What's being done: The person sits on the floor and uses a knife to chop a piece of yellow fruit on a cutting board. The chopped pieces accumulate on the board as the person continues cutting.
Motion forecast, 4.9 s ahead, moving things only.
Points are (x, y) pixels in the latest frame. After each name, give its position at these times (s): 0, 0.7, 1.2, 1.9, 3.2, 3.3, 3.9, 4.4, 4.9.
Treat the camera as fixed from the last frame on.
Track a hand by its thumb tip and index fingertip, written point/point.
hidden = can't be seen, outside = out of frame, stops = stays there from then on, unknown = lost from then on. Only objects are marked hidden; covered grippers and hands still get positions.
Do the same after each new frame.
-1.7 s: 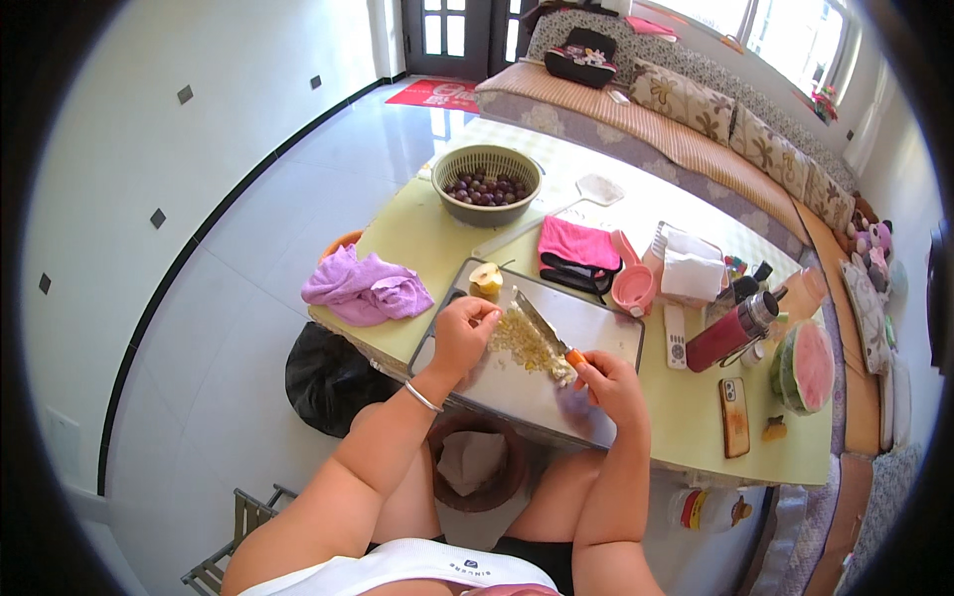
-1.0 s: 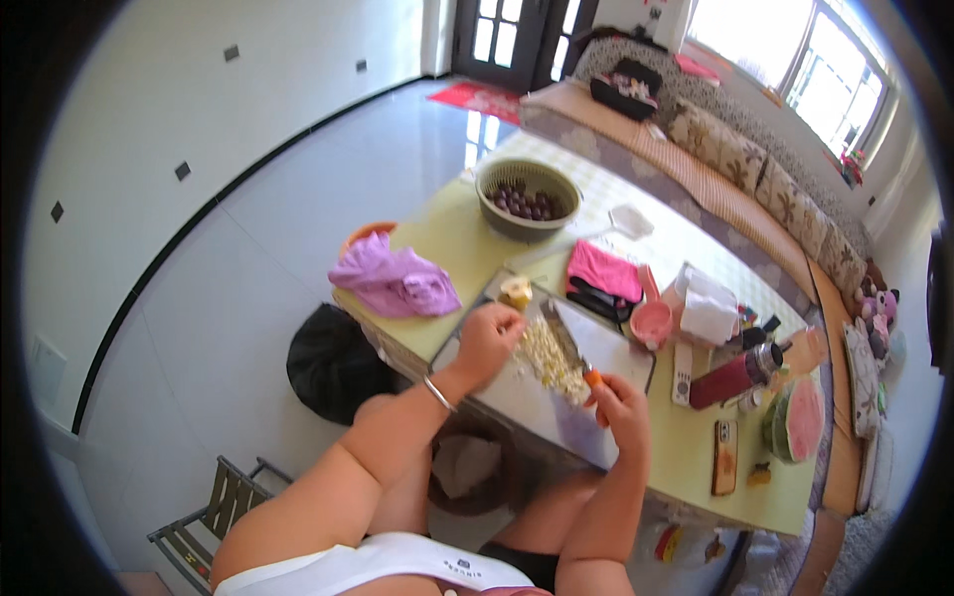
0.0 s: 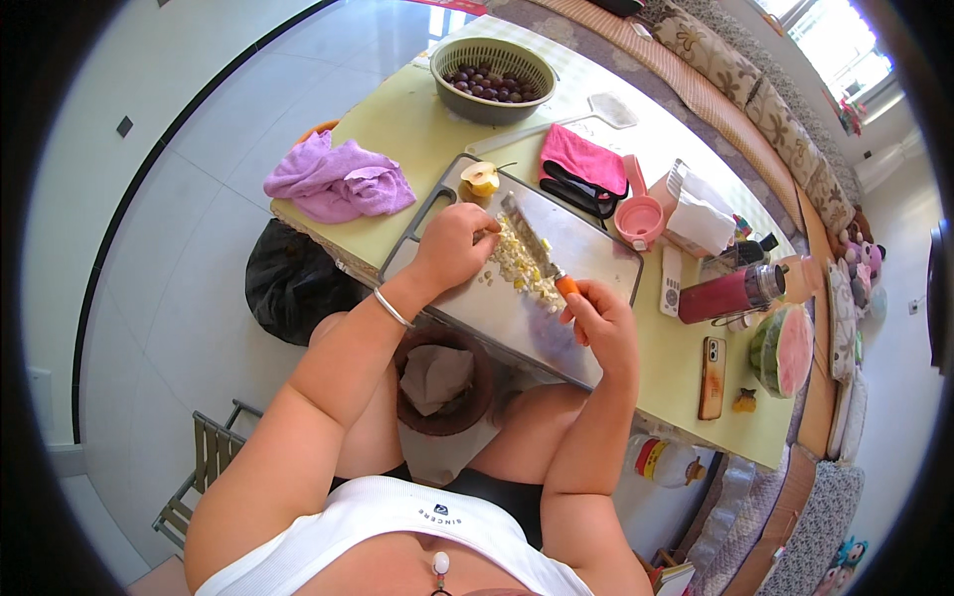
knife with orange handle: (543, 258) (531, 265) (533, 266) (528, 270) (534, 263) (529, 269) (520, 276) stops
left hand: (492, 237)/(492, 229) (484, 239)/(484, 237) (483, 231)/(483, 227) (470, 201)/(471, 201) (478, 206)/(479, 206) (476, 204)/(479, 204) (464, 193)/(467, 192) stops
right hand: (569, 295)/(560, 289) (561, 299)/(553, 292) (561, 301)/(553, 296) (561, 300)/(553, 295) (563, 299)/(553, 296) (561, 300)/(552, 297) (553, 307)/(547, 303) stops

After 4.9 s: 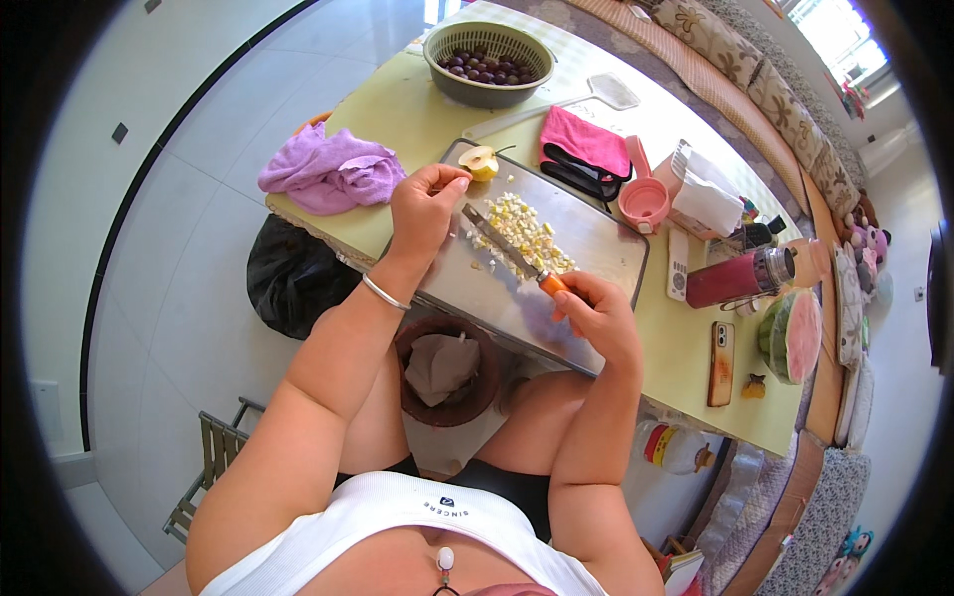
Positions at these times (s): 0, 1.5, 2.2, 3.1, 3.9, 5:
knife with orange handle: (522, 264) (552, 241) (565, 233) (549, 243) (542, 244) (521, 260)
left hand: (463, 179)/(467, 177) (470, 186)/(474, 186) (493, 212)/(494, 203) (488, 241)/(484, 230) (470, 198)/(470, 198) (455, 173)/(461, 170)
right hand: (558, 294)/(551, 288) (579, 276)/(571, 271) (588, 270)/(579, 265) (575, 276)/(567, 273) (565, 280)/(557, 276) (556, 288)/(548, 284)

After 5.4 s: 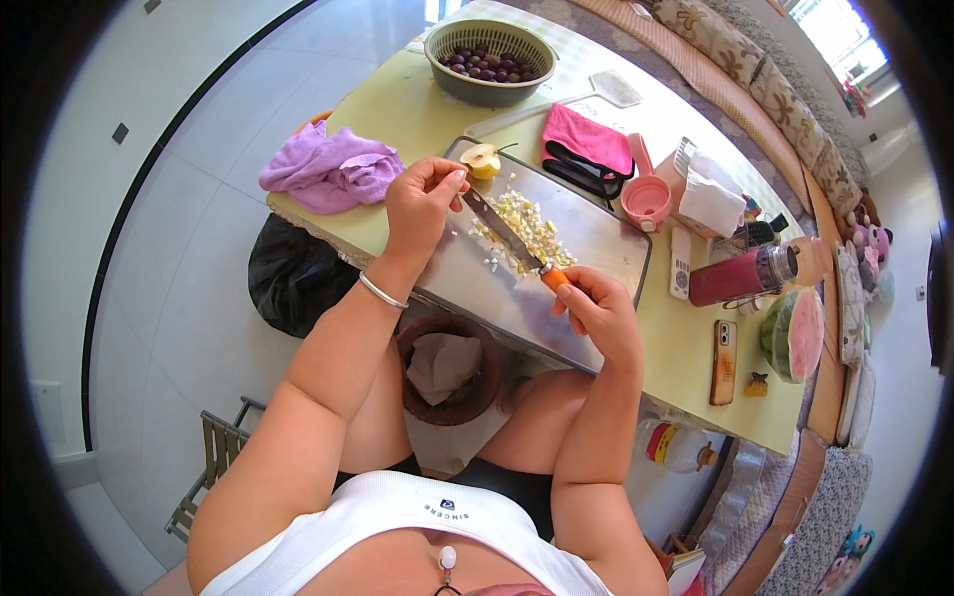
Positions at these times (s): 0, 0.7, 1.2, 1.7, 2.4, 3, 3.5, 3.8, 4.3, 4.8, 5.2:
knife with orange handle: (526, 253) (521, 262) (542, 248) (526, 262) (555, 255) (568, 259) (564, 263) (564, 268) (560, 262) (581, 247) (571, 249)
right hand: (559, 286)/(551, 284) (555, 290)/(549, 288) (572, 284)/(563, 281) (561, 288)/(553, 287) (588, 287)/(576, 282) (604, 290)/(592, 287) (597, 294)/(586, 292) (596, 298)/(585, 294) (594, 292)/(584, 288) (605, 280)/(595, 276) (598, 278)/(590, 276)

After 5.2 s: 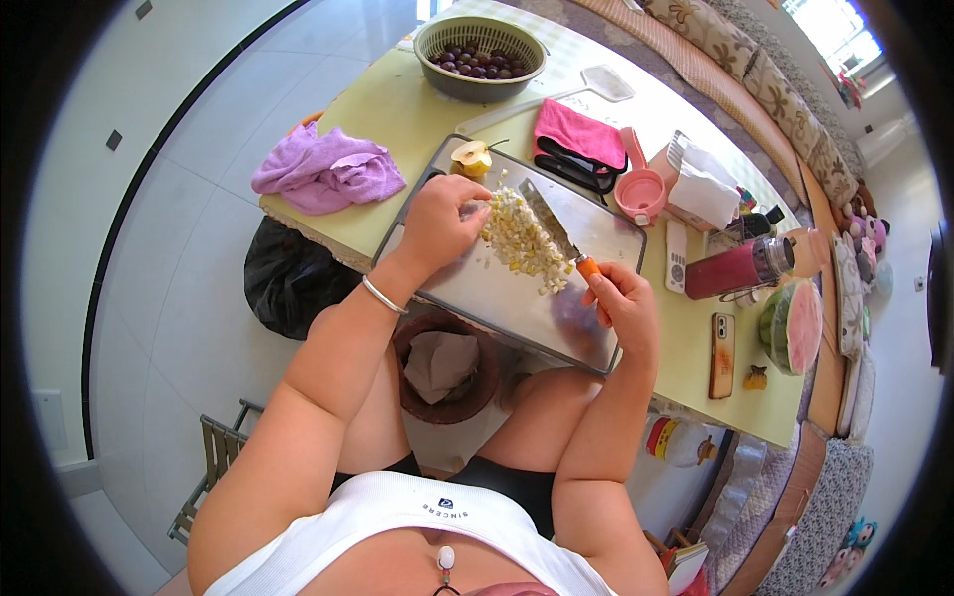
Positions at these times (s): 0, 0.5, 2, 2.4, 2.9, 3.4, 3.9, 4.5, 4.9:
knife with orange handle: (565, 244) (552, 244) (537, 247) (540, 244) (544, 246) (548, 239) (538, 248) (538, 248) (544, 241)
left hand: (486, 210)/(485, 200) (488, 210)/(488, 205) (489, 228)/(487, 223) (490, 231)/(487, 226) (489, 226)/(486, 223) stops
right hand: (592, 273)/(584, 271) (586, 273)/(576, 268) (569, 278)/(559, 272) stops

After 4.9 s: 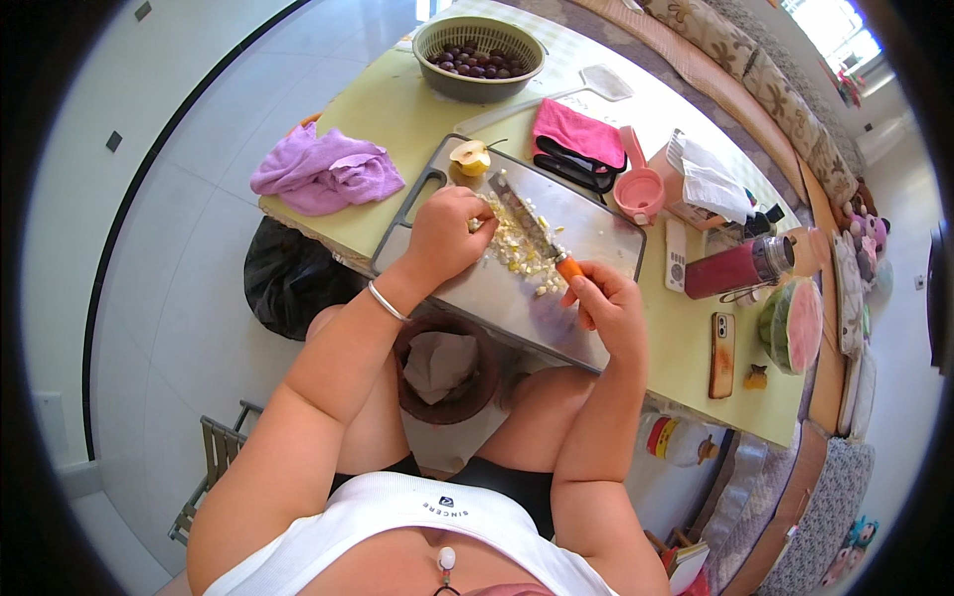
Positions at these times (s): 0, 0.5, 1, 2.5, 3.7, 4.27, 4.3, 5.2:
knife with orange handle: (543, 240) (541, 245) (559, 233) (538, 243) (522, 256) (528, 254) (525, 254) (536, 247)
left hand: (490, 221)/(484, 218) (489, 218)/(482, 215) (490, 218)/(483, 216) (483, 211)/(479, 206) (458, 181)/(461, 175) stops

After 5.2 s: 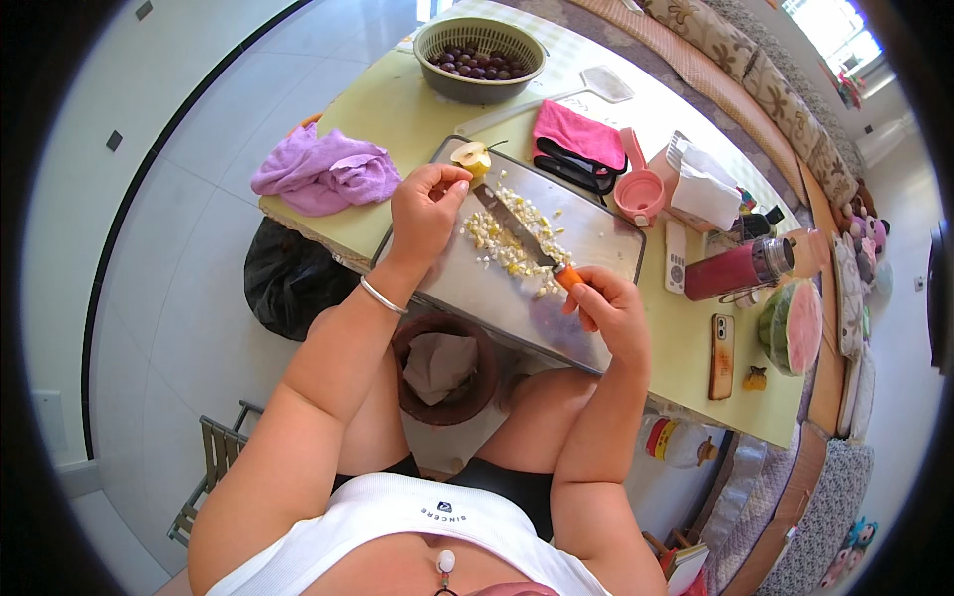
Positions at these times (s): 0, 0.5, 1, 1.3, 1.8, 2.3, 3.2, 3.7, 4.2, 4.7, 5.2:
knife with orange handle: (537, 249) (530, 255) (549, 244) (545, 243) (587, 213) (552, 240) (558, 235) (548, 241) (556, 232) (546, 242) (547, 240)
left hand: (462, 183)/(465, 178) (473, 193)/(476, 190) (492, 205)/(497, 175) (494, 213)/(494, 188) (481, 193)/(474, 160) (484, 207)/(487, 198) (491, 220)/(489, 216) stops
right hand: (573, 284)/(563, 283) (561, 284)/(555, 290) (581, 273)/(573, 271) (577, 274)/(568, 275) (604, 268)/(603, 251) (577, 273)/(576, 261) (583, 274)/(582, 262) (574, 279)/(574, 266) stops

